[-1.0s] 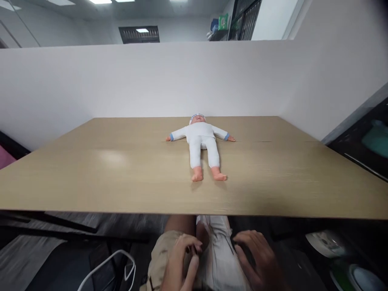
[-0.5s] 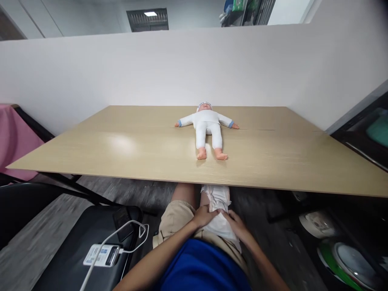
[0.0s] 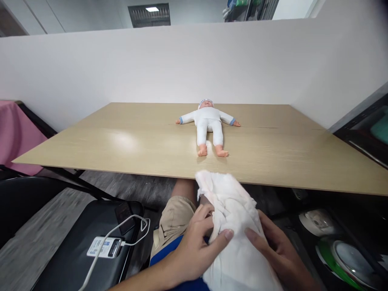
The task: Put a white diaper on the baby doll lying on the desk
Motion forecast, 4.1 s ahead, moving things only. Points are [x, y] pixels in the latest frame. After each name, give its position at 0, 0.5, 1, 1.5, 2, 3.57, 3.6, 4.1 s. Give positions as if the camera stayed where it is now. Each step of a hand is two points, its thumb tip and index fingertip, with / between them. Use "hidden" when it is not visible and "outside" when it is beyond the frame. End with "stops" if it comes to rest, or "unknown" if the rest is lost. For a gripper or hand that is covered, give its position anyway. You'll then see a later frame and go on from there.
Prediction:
white diaper: [233, 230] [214, 199] [209, 182] [207, 173] [208, 169] [206, 139] stops
left hand: [231, 231]/[233, 234] [210, 199]/[214, 200] [205, 199]/[202, 204] [198, 148]/[219, 139] [215, 139]/[221, 139] [203, 132]/[207, 122] [201, 133]/[205, 124] [188, 142]/[199, 135]
right hand: [245, 228]/[238, 213] [224, 202]/[229, 205] [202, 178]/[199, 162] [201, 178]/[199, 160] [201, 175]/[199, 156] [215, 129]/[213, 124] [217, 129]/[213, 127] [223, 139]/[216, 139]

